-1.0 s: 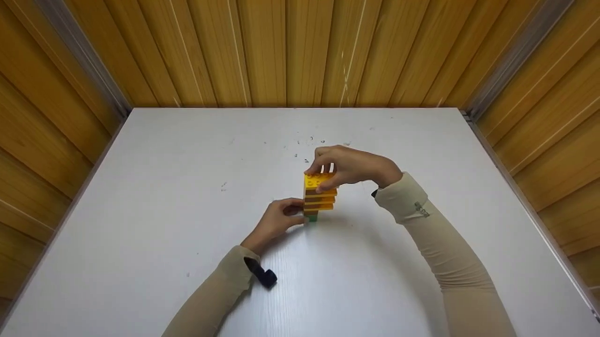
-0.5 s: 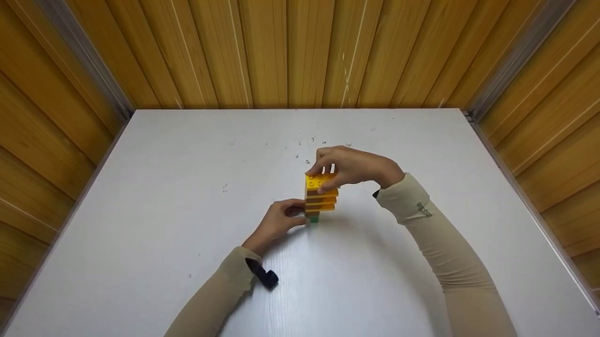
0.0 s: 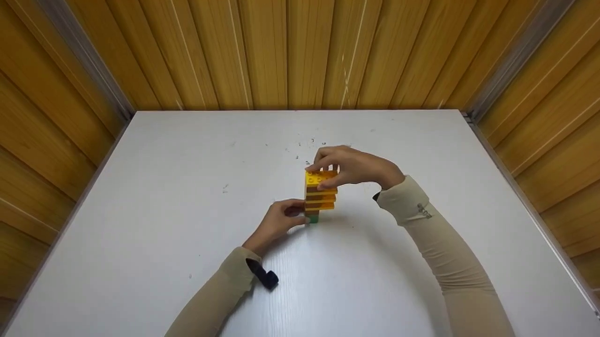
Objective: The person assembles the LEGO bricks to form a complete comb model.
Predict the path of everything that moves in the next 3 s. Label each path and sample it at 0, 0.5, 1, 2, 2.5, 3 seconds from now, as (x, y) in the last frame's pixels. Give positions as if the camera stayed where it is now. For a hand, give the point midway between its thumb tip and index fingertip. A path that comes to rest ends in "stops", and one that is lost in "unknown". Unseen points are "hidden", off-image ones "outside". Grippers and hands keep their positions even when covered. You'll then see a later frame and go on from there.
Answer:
yellow, brown and green LEGO comb: (318, 197) (317, 193) (316, 185) (313, 169) stops
left hand: (315, 214) (314, 211) (313, 203) (309, 188) stops
right hand: (318, 183) (320, 177) (324, 160) stops

